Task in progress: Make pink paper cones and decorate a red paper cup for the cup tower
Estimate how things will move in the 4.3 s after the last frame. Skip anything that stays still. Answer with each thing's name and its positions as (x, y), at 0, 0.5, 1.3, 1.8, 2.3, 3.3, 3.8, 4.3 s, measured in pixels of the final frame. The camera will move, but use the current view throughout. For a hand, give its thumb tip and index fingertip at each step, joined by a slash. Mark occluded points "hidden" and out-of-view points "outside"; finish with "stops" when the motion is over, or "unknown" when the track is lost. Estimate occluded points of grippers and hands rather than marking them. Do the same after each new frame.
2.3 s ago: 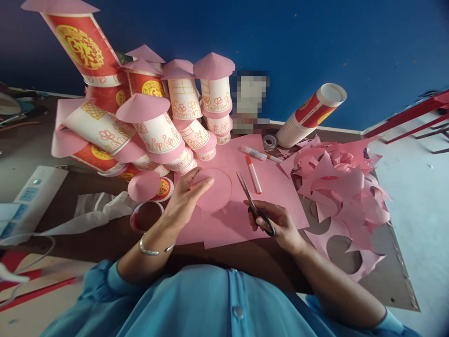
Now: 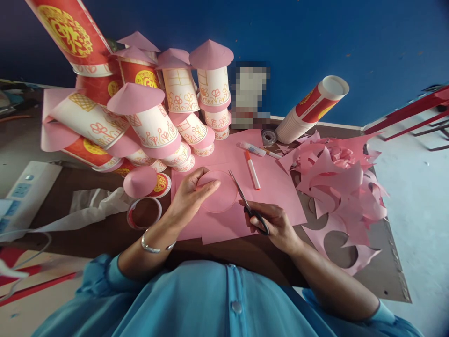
pink paper circle: (217, 191) (215, 190) (212, 189) (214, 191) (215, 195) (237, 202) (237, 196) (229, 185)
black-handled scissors: (247, 206) (247, 207) (248, 208) (253, 202) (248, 207) (265, 190) stops
left hand: (221, 180)/(211, 185) (219, 180)/(210, 185) (217, 180)/(208, 183) (220, 181)/(214, 180) (224, 186)/(219, 188) (237, 199)/(229, 201) (239, 197)/(235, 195) (235, 191)/(233, 188)
right hand: (249, 218)/(236, 204) (249, 219)/(235, 205) (250, 218)/(236, 205) (255, 213)/(242, 199) (246, 220)/(238, 204) (256, 200)/(257, 185) (252, 205)/(252, 190) (252, 205)/(253, 187)

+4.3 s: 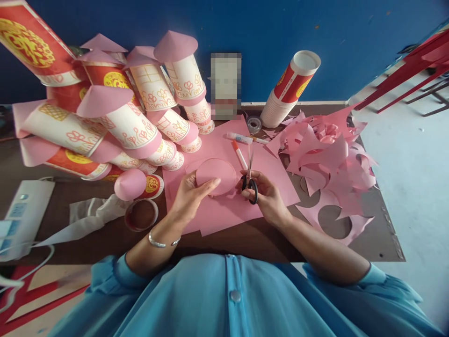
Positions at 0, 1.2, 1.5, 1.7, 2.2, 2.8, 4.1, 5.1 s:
pink paper circle: (216, 176) (208, 179) (209, 180) (207, 179) (209, 180) (209, 181) (205, 177) (201, 176)
black-handled scissors: (249, 177) (236, 190) (235, 192) (234, 193) (236, 193) (236, 192) (238, 195) (238, 197)
left hand: (222, 180)/(222, 178) (209, 172)/(207, 173) (210, 173)/(208, 174) (208, 170)/(208, 174) (211, 172)/(211, 175) (212, 172)/(211, 177) (209, 171)/(207, 176) (204, 168)/(204, 172)
right hand: (239, 191)/(241, 174) (234, 205)/(228, 190) (233, 206)/(227, 193) (232, 207)/(226, 194) (233, 204)/(227, 194) (233, 203)/(228, 195) (235, 203)/(229, 198) (235, 205)/(229, 200)

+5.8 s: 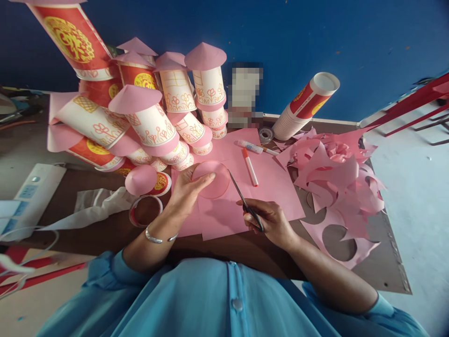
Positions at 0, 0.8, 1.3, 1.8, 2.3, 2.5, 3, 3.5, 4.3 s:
left hand: (218, 173)/(217, 170) (220, 176)/(221, 172) (222, 179)/(223, 176) (222, 179)/(224, 176) (223, 180)/(224, 175) (224, 180)/(224, 176) (226, 180)/(226, 176) (223, 179)/(223, 176) (222, 177)/(219, 176)

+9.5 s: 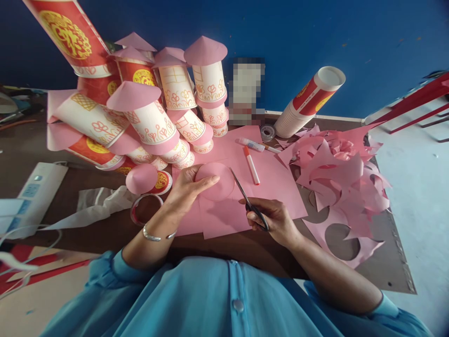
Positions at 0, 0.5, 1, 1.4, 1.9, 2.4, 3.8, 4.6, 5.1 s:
pink paper circle: (215, 181) (213, 180) (212, 179) (209, 173) (212, 173) (220, 177) (239, 196) (218, 173) (221, 178)
black-handled scissors: (249, 204) (249, 205) (250, 203) (292, 181) (280, 180) (264, 185) (267, 187) (248, 204) (247, 206)
left hand: (221, 176)/(221, 175) (219, 175)/(220, 170) (218, 174)/(217, 170) (214, 169)/(211, 166) (216, 168)/(214, 163) (223, 181)/(222, 180) (242, 198)/(239, 196) (218, 176)/(221, 175) (221, 180)/(224, 176)
right hand: (245, 213)/(237, 204) (245, 214)/(236, 205) (249, 210)/(239, 204) (298, 190)/(277, 180) (298, 185)/(270, 178) (262, 197)/(255, 184) (251, 199)/(257, 185) (243, 217)/(238, 204) (242, 218)/(235, 207)

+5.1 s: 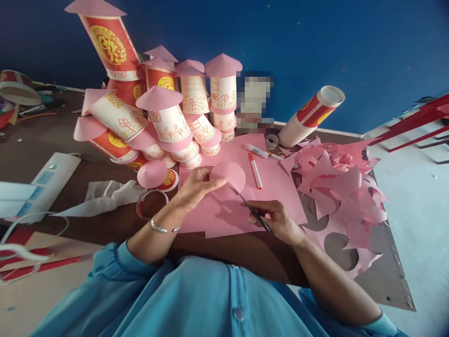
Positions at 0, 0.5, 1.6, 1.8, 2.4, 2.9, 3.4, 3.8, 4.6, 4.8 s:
pink paper circle: (227, 178) (227, 178) (225, 173) (224, 174) (227, 169) (232, 174) (233, 192) (232, 190) hidden hidden
black-handled scissors: (250, 207) (250, 208) (254, 195) (262, 187) (278, 184) (279, 185) (292, 186) stops
white and blue glue stick: (257, 151) (257, 151) (257, 151) (257, 151) (257, 151) (257, 151) (257, 151) (257, 150) (245, 174) (272, 156)
left hand: (228, 180)/(230, 177) (227, 179)/(231, 178) (224, 174)/(226, 175) (222, 173)/(226, 175) (228, 178)/(225, 178) (236, 184)/(229, 178) (230, 185)/(228, 175) (225, 181)/(228, 172) (232, 177)/(232, 174) (218, 164)/(220, 166)
right hand: (245, 217)/(238, 207) (246, 219)/(238, 206) (256, 201)/(254, 193) (267, 195)/(263, 182) (285, 191)/(279, 181) (269, 181)/(267, 175) (243, 186)/(247, 191) (267, 157)/(261, 157) (252, 173)/(245, 172) (271, 163)/(265, 158)

